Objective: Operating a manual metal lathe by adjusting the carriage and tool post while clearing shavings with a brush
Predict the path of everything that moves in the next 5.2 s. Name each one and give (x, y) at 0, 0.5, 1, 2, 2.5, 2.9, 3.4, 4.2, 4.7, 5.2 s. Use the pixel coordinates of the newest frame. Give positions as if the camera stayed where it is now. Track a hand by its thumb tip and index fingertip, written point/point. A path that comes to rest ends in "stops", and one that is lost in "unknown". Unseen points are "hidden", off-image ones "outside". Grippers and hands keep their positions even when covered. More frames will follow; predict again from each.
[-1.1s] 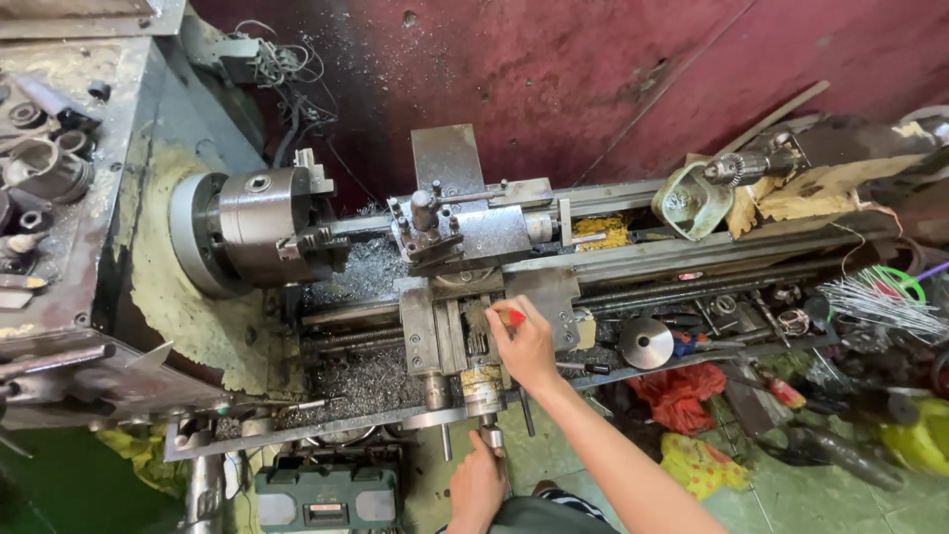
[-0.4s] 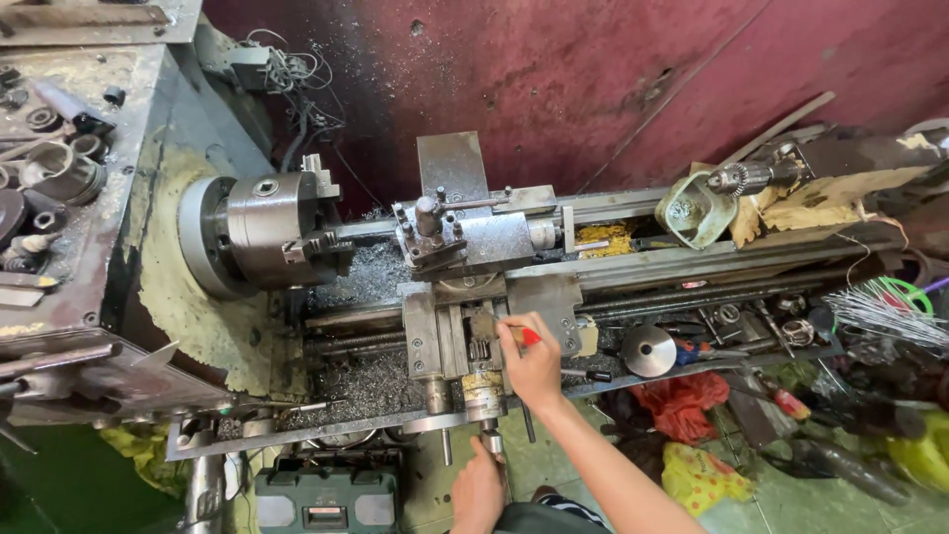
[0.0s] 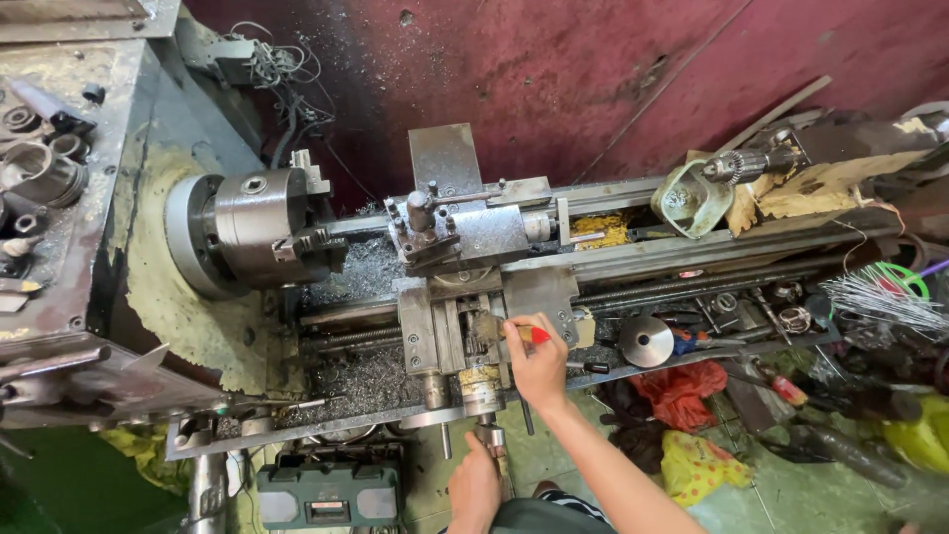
small brush with red-tipped handle: (510, 331) (493, 333) (506, 361) (499, 353) (493, 340) (505, 335) (493, 320) (506, 326) (489, 324) (491, 345)
left hand: (483, 467)/(476, 446) (479, 469)/(470, 448) (481, 469)/(469, 447) (482, 473)/(462, 448) (480, 474)/(463, 448) (480, 477)/(466, 453) (480, 477)/(464, 450) (497, 488)/(460, 450) (478, 470)/(459, 446) (471, 468)/(463, 449)
right hand: (506, 326)/(508, 328) (485, 336)/(487, 331) (501, 362)/(499, 360) (493, 350)/(495, 354) (485, 341)/(487, 342) (504, 325)/(504, 336) (486, 320)/(487, 316) (497, 319)/(497, 298) (485, 328)/(488, 327) (489, 346)/(492, 352)

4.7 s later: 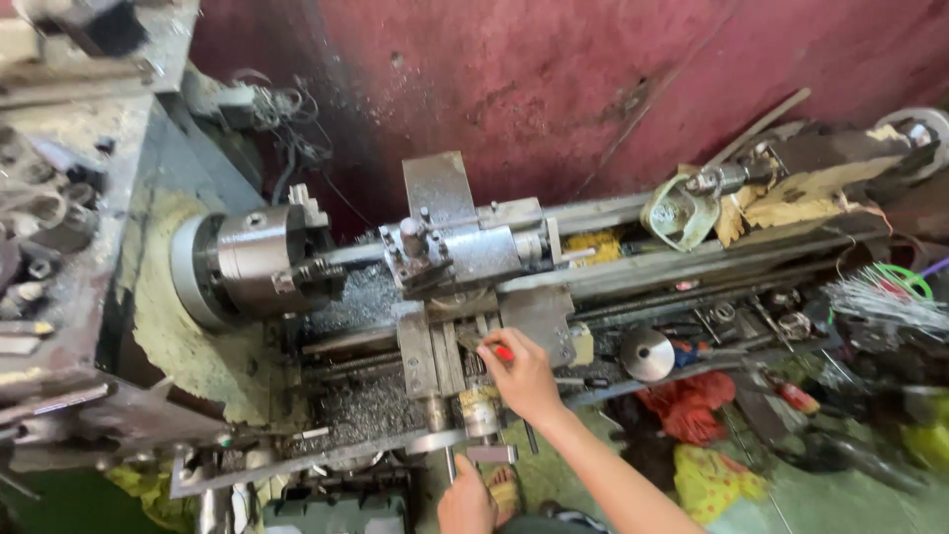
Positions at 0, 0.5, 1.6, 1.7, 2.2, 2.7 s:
small brush with red-tipped handle: (485, 346) (487, 366) (486, 343) (488, 351) stops
left hand: (484, 494)/(464, 470) (477, 492)/(468, 473) (472, 492)/(466, 477) (474, 491)/(466, 477) (481, 471)/(464, 476) (494, 466)/(499, 482)
right hand: (481, 349)/(484, 348) (485, 367)/(489, 373) (481, 344)/(480, 341) (483, 354)/(482, 350) stops

